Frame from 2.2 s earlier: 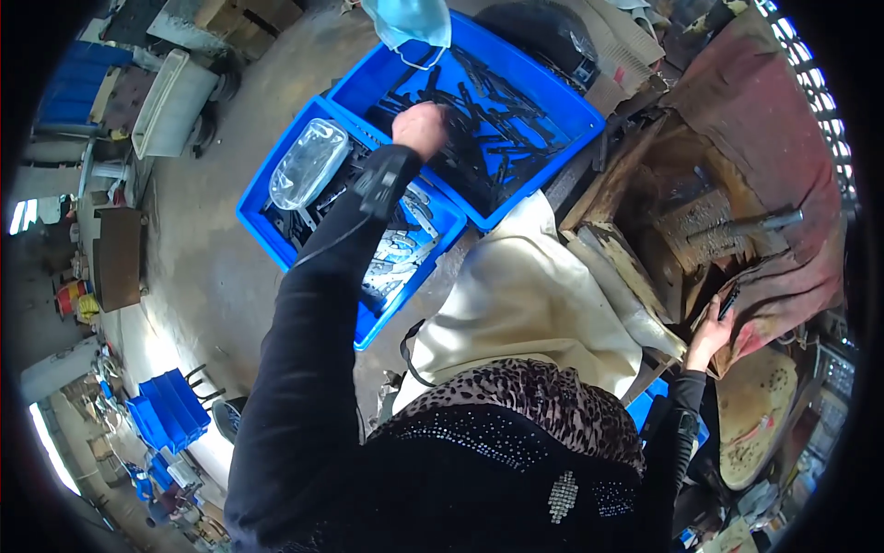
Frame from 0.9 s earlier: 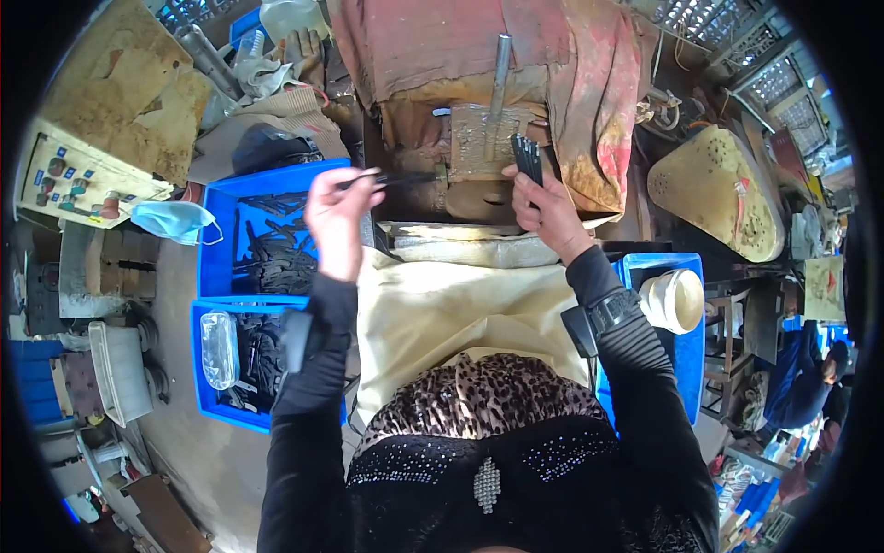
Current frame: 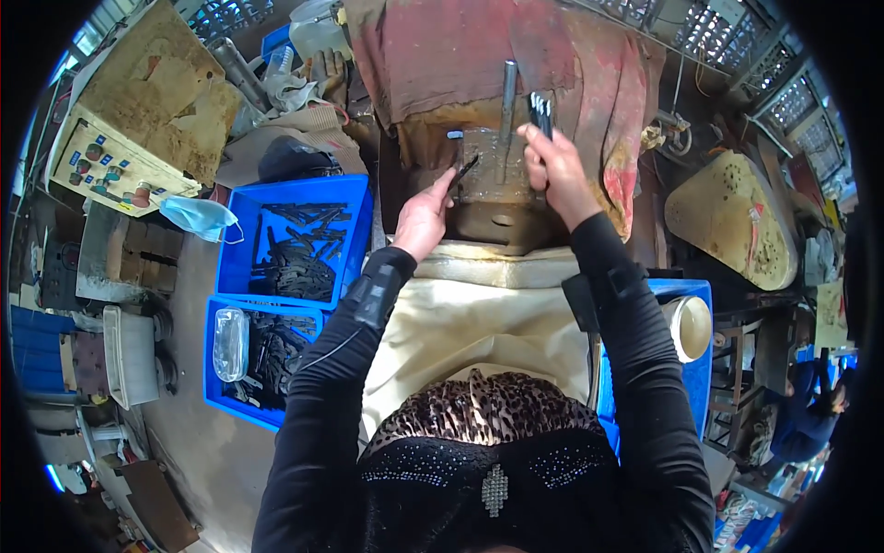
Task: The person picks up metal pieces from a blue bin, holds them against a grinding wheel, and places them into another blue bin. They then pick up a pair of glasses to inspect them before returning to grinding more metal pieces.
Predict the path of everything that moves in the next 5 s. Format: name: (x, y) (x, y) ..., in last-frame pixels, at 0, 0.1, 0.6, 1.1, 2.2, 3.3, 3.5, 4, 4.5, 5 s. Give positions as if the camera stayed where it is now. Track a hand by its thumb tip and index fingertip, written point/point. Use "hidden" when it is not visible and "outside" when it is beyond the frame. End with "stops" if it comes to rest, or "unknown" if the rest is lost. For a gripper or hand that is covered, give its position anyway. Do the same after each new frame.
bundle of dark metal blades: (541, 119) (552, 74) (519, 48) (517, 48) (505, 55) (505, 54) (514, 51) (533, 236) (515, 300) (548, 253)
rusty hinged grinding jig with lever handle: (500, 163) (500, 163) (505, 162) (504, 163) (505, 163) (498, 161) (504, 162) (518, 196) (537, 216) (535, 220)
dark flat metal blade: (466, 170) (465, 162) (455, 177) (451, 175) (438, 180) (446, 177) (450, 170) (456, 148) (461, 173) (459, 176)
left hand: (444, 206)/(459, 181) (444, 203)/(461, 172) (441, 207)/(454, 191) (440, 206)/(452, 190) (431, 212)/(441, 189) (434, 213)/(444, 193) (436, 210)/(447, 187) (449, 180)/(458, 163) (459, 195)/(454, 198) (457, 198)/(451, 201)
right hand: (531, 129)/(523, 130) (534, 79)/(539, 80) (506, 57)/(519, 60) (504, 55)/(516, 60) (498, 63)/(511, 69) (498, 61)/(511, 67) (502, 60)/(513, 63) (526, 249)/(531, 237) (524, 309)/(520, 292) (537, 272)/(532, 266)

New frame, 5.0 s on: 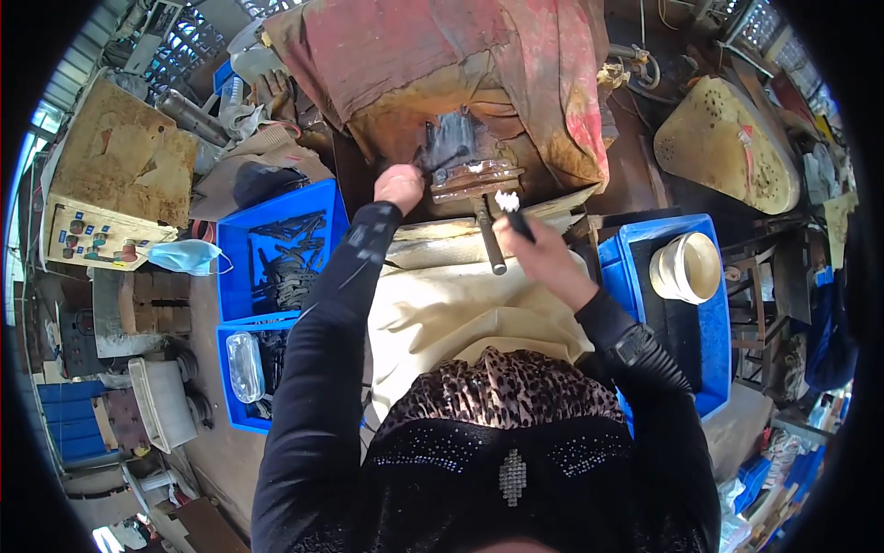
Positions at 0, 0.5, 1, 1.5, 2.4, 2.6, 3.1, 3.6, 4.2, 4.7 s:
bundle of dark metal blades: (515, 217) (519, 173) (506, 182) (497, 189) (509, 187) (527, 198) (511, 256) (499, 275) (473, 102) (444, 24)
rusty hinged grinding jig with lever handle: (475, 182) (475, 182) (475, 182) (475, 182) (475, 182) (475, 182) (471, 177) (474, 177) (443, 150) (449, 130)
dark flat metal blade: (418, 160) hidden hidden hidden (442, 127) (417, 128) (451, 165) (456, 167) hidden hidden
left hand: (421, 182)/(417, 187) (492, 202)/(481, 200) (467, 161)/(466, 163) (465, 156)/(466, 155) (455, 157)/(455, 135) (414, 158)/(409, 128) (417, 177)/(436, 163) (421, 181)/(446, 168) (392, 182)/(394, 163) (401, 188)/(400, 186)
right hand: (507, 239)/(502, 233) (511, 163)/(502, 156) (496, 197)/(484, 189) (488, 209)/(479, 207) (498, 199)/(498, 197) (514, 204)/(508, 201) (497, 273)/(490, 255) (497, 286)/(490, 264) (451, 117)/(461, 105) (429, 41)/(435, 40)

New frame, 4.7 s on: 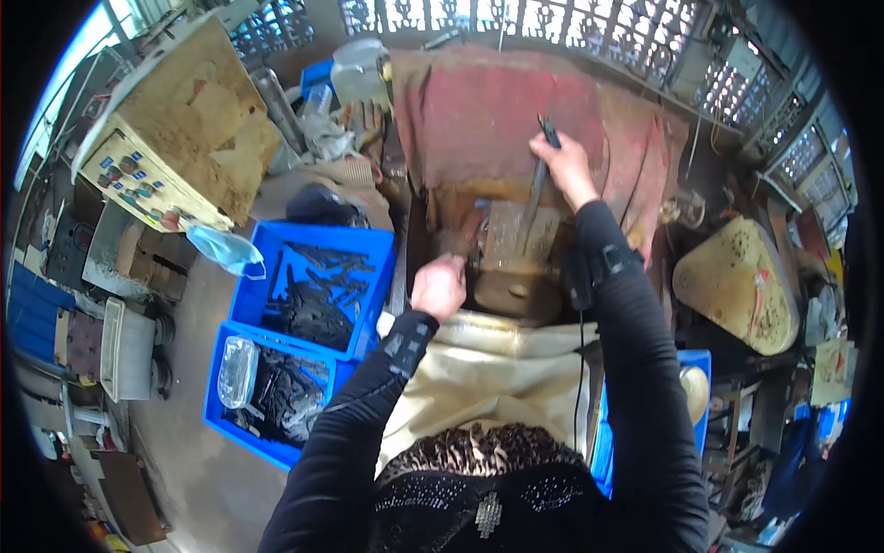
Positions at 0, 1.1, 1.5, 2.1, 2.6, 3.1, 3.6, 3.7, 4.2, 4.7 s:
bundle of dark metal blades: (550, 134) (578, 272) (537, 307) (550, 259) (596, 245) (592, 247) (591, 259) stops
dark flat metal blade: hidden hidden hidden hidden hidden hidden hidden (293, 383) (363, 263) (489, 248)
left hand: (461, 272)/(461, 270) (469, 268)/(470, 262) (539, 310)/(547, 299) (490, 298)/(491, 284) (287, 334)/(287, 326) (318, 389)/(313, 385) (308, 393)/(306, 386) (303, 388)/(299, 381) (365, 287)/(363, 251) (476, 276)/(485, 270)
right hand: (532, 145)/(536, 145) (566, 281)/(566, 281) (525, 324)/(524, 323) (548, 286)/(548, 284) (586, 264)/(591, 264) (582, 269)/(590, 272) (586, 274)/(588, 280) (585, 275)/(587, 280) (577, 272)/(580, 281) (581, 270)/(586, 277)

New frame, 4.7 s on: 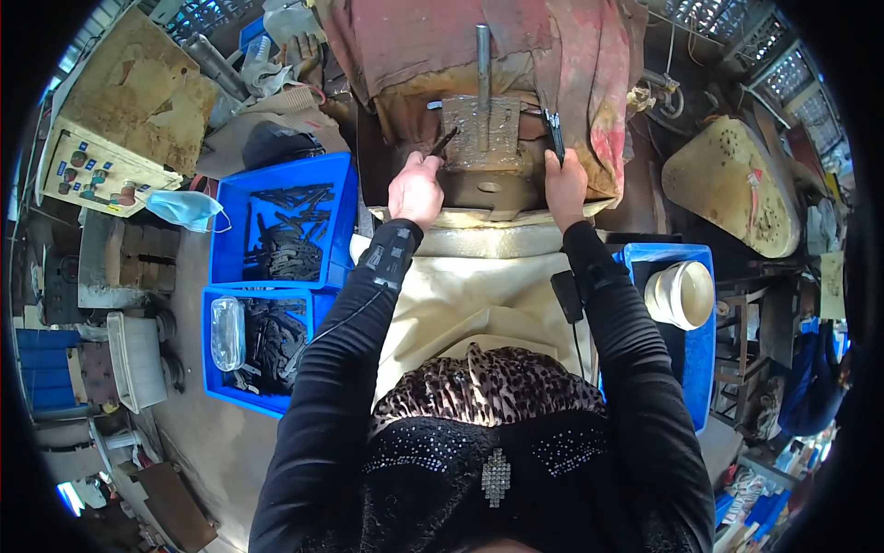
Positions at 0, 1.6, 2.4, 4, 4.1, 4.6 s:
dark flat metal blade: (442, 142) (447, 141) (289, 267) hidden hidden (302, 257)
left hand: (434, 174)/(442, 165) (437, 170)/(441, 165) (305, 275)/(301, 259) (316, 266)/(303, 253) (316, 266)/(303, 253) (326, 276)/(316, 260)

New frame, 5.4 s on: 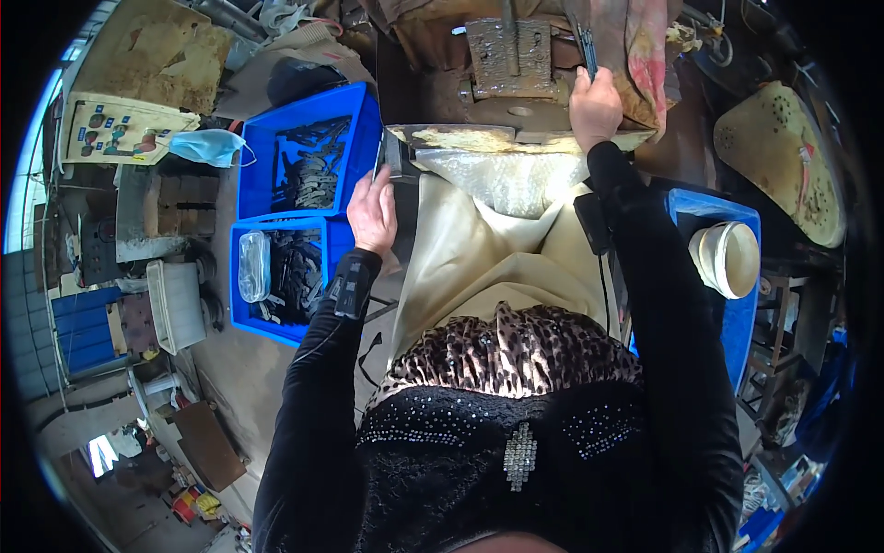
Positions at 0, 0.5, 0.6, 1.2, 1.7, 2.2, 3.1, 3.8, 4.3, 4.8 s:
bundle of dark metal blades: (588, 54) (591, 57) (590, 58) (592, 63) outside outside outside outside (535, 64) (516, 184)
rusty hinged grinding jig with lever handle: (511, 58) (511, 58) (511, 58) (511, 58) (511, 58) (511, 54) (507, 52) (505, 59) (493, 66) (506, 90)
dark flat metal blade: (378, 158) (415, 48) (420, 53) (429, 59) (428, 61) (430, 63) (435, 65) (439, 71) (433, 38) (453, 75)
left hand: (391, 188)/(390, 170) (427, 72)/(424, 62) (430, 74)/(427, 68) (440, 78)/(435, 72) (442, 80)/(435, 73) (444, 81)/(438, 75) (447, 87)/(442, 80) (451, 94)/(445, 84) (446, 74)/(441, 52) (454, 99)/(451, 103)
right hand: (580, 70)/(591, 77) (581, 73)/(592, 82) (582, 73)/(592, 83) (583, 72)/(593, 81) outside outside outside outside (525, 87)/(530, 76) (519, 193)/(523, 175)

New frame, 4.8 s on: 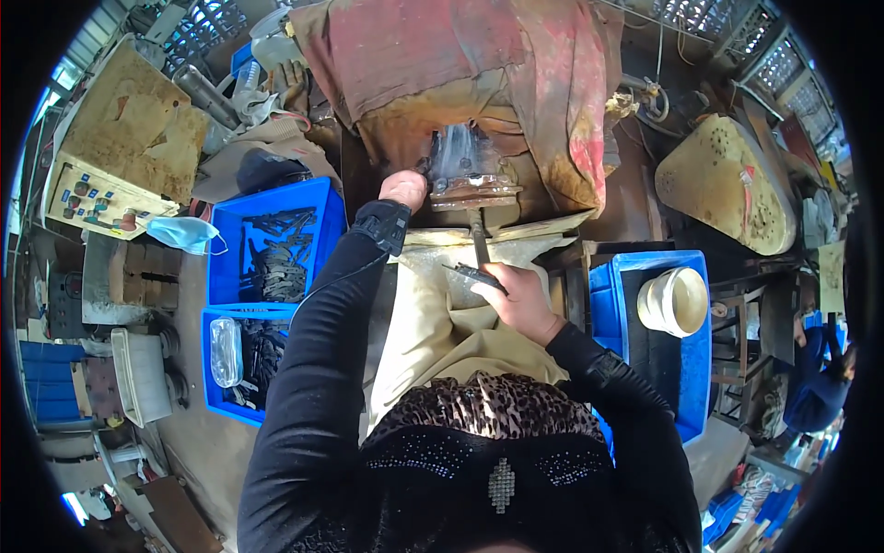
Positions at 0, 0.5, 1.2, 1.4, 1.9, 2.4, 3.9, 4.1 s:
bundle of dark metal blades: (482, 278) (534, 223) (534, 185) (550, 173) (549, 172) (550, 170) (548, 171) (555, 170)
rusty hinged grinding jig with lever handle: (474, 195) (490, 196) (490, 196) (490, 196) (490, 196) (490, 196) (497, 197) (497, 186)
dark flat metal blade: hidden (442, 165) (513, 208) hidden hidden hidden hidden hidden
dark flat metal blade: (423, 166) (433, 170) (494, 190) (465, 168) (465, 169) (470, 177) hidden hidden
left hand: (423, 189)/(420, 193) (430, 189)/(424, 194) (486, 219)/(493, 215) (467, 209)/(482, 191) (437, 175)/(453, 170) (440, 186)/(461, 180) (483, 270)/(505, 258) (491, 241)/(494, 226)
right hand: (485, 285)/(488, 269) (524, 236)/(516, 236) (522, 189)/(517, 192) (539, 182)/(536, 187) (545, 182)/(541, 186) (545, 183)/(543, 186) (546, 183)/(539, 180) (551, 180)/(544, 176)

